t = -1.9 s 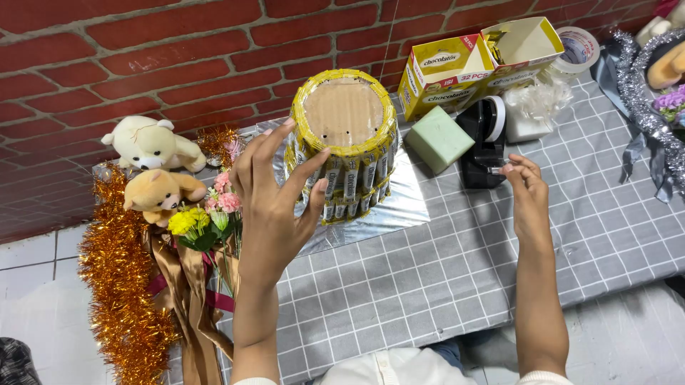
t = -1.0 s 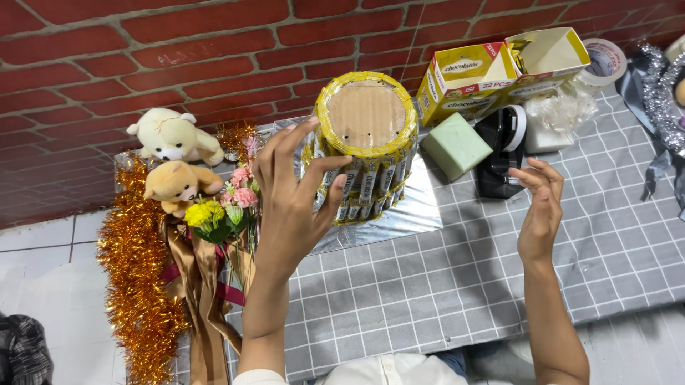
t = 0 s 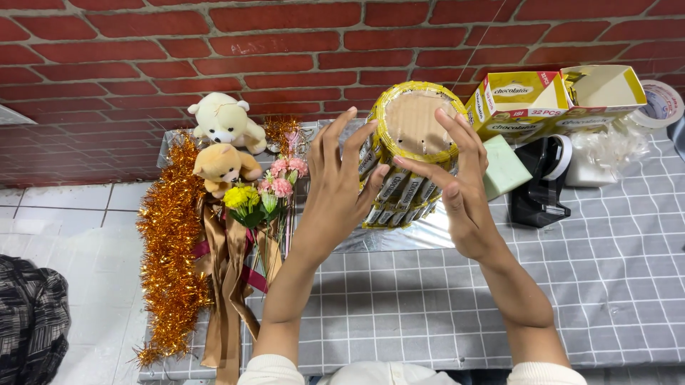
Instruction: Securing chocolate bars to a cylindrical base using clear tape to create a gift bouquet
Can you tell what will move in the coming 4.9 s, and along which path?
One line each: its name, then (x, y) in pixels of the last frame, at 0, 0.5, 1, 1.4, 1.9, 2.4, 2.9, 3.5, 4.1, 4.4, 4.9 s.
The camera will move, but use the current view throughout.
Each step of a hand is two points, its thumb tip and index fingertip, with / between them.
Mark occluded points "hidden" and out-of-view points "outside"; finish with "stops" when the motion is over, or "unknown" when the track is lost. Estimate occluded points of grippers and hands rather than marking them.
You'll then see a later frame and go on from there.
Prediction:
strip of clear tape: (417, 139) (429, 144) (429, 149) (426, 151) hidden hidden hidden hidden hidden hidden hidden
strip of clear tape: hidden hidden hidden hidden hidden hidden (554, 197) (567, 213) (546, 159) (493, 136) (469, 132)
left hand: (384, 164)/(374, 127) (397, 160)/(379, 115) (398, 162)/(378, 113) (399, 163)/(382, 117) (392, 187)/(391, 140) (387, 192)/(390, 152) (387, 192)/(389, 151) (388, 188)/(383, 150) (447, 165)/(455, 148) (446, 161)/(448, 138) (447, 164)/(455, 135)
right hand: (452, 188)/(398, 161) (439, 184)/(404, 148) (426, 195)/(402, 146) (429, 176)/(402, 142) (534, 185)/(520, 146) (572, 197)/(569, 188) (566, 199)/(555, 205) (567, 220)/(563, 224) (554, 165)/(548, 155) (499, 155)/(493, 123) (464, 150)/(474, 124)

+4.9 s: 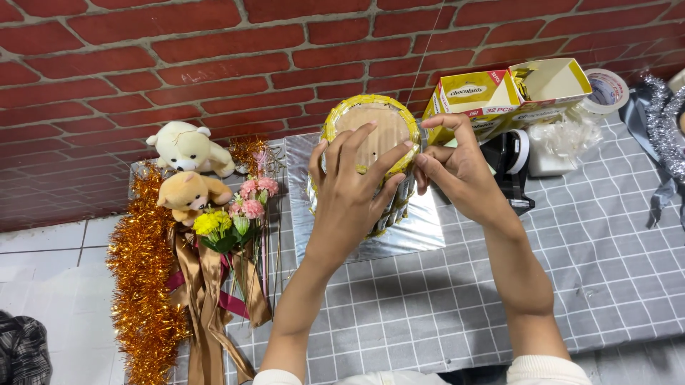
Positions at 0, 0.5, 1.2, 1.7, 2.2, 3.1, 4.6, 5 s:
strip of clear tape: hidden hidden hidden (522, 184) (524, 202) (504, 179) (419, 132) hidden
left hand: (403, 174)/(406, 146) (401, 172)/(401, 155) (403, 174)/(414, 159) (407, 173)/(413, 154) (407, 172)/(413, 154) (410, 171)/(412, 144) (402, 163)/(406, 140) (403, 164)/(397, 137)
right hand: (419, 158)/(426, 132) (412, 159)/(426, 134) (510, 171)/(510, 162) (522, 187)/(516, 192) (522, 207)/(514, 212) (509, 182)/(505, 176) (415, 143)/(426, 125) (441, 166)/(450, 152)

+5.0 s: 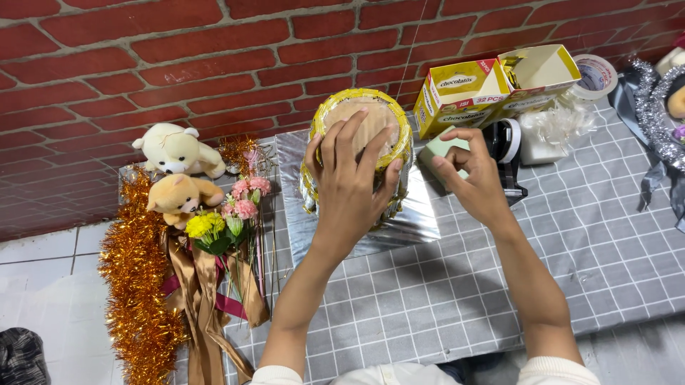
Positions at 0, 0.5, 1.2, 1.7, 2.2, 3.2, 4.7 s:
strip of clear tape: hidden hidden (517, 192) (534, 193) (495, 120) (404, 100) hidden
right hand: (435, 158)/(444, 143) (523, 174)/(522, 172) (517, 198)/(514, 206) (535, 195)/(532, 199) (498, 139)/(495, 101) (412, 121)/(404, 79) (515, 179)/(512, 184)

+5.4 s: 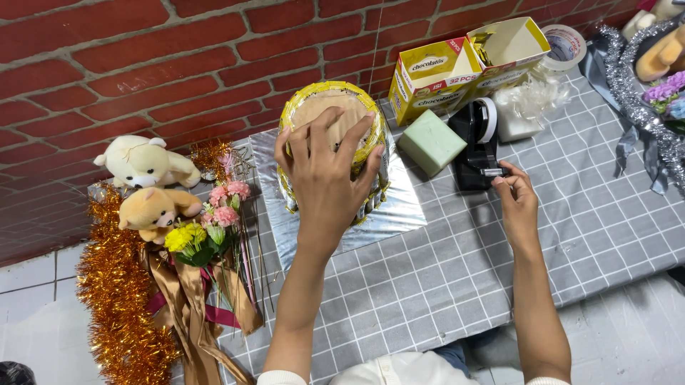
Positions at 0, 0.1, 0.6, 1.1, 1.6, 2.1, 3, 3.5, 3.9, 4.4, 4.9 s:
strip of clear tape: (497, 173) (498, 174) (504, 177) (449, 114) (388, 89) (375, 95) hidden hidden hidden hidden hidden
strip of clear tape: hidden hidden hidden hidden hidden hidden hidden hidden hidden (493, 159) (497, 178)
left hand: (379, 144)/(367, 119) (381, 144)/(369, 118) (382, 144)/(367, 115) (383, 144)/(356, 112) (381, 140)/(357, 100) (381, 141)/(361, 115) (381, 141)/(360, 115) (380, 139)/(356, 105) (383, 140)/(374, 118) stops
right hand: (498, 180)/(495, 187) (496, 179)/(497, 186) (500, 182)/(504, 187) (491, 146)/(450, 115) (439, 122)/(380, 93) (432, 122)/(371, 96) (403, 139)/(381, 90) (451, 139)/(412, 104) (530, 158)/(507, 131) (499, 162)/(492, 165) (499, 180)/(490, 185)

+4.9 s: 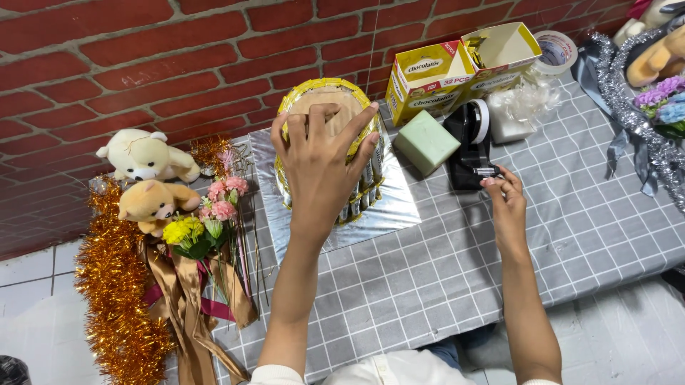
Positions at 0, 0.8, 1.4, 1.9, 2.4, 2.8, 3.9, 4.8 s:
strip of clear tape: (488, 176) (457, 133) (355, 70) (347, 74) (351, 78) hidden hidden hidden
left hand: (375, 131)/(368, 111) (373, 134)/(344, 90) (365, 132)/(337, 84) (363, 132)/(341, 92) (363, 132)/(343, 100) (364, 132)/(343, 102) (364, 132)/(341, 93) (368, 132)/(344, 101)
right hand: (490, 179)/(482, 184) (491, 159)/(459, 132) (421, 80)/(348, 72) (411, 84)/(339, 75) (406, 89)/(346, 75) (399, 95)/(392, 52) (442, 107)/(403, 97) (493, 159)/(485, 167)

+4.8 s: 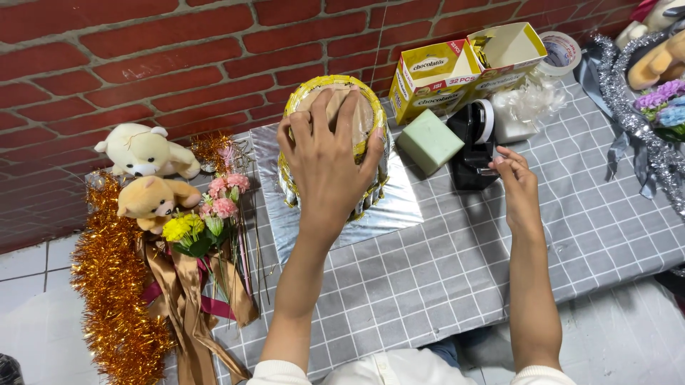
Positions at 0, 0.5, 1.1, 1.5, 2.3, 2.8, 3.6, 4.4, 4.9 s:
strip of clear tape: (490, 158) (488, 174) (467, 129) (370, 64) (340, 64) (339, 70) (335, 74) hidden hidden
left hand: (378, 129)/(354, 96) (377, 129)/(353, 94) (327, 112)/(329, 75) (324, 98)/(332, 65) (324, 100)/(332, 87) (332, 98)/(335, 91) (323, 101)/(322, 76) (257, 84)/(287, 53) (298, 119)/(307, 89)
right hand: (498, 158)/(490, 165) (489, 177)/(482, 183) (507, 149)/(471, 130) (435, 67)/(373, 65) (394, 53)/(333, 67) (386, 62)/(342, 62) (387, 57)/(328, 70) (544, 154)/(512, 140) (499, 159)/(487, 156)

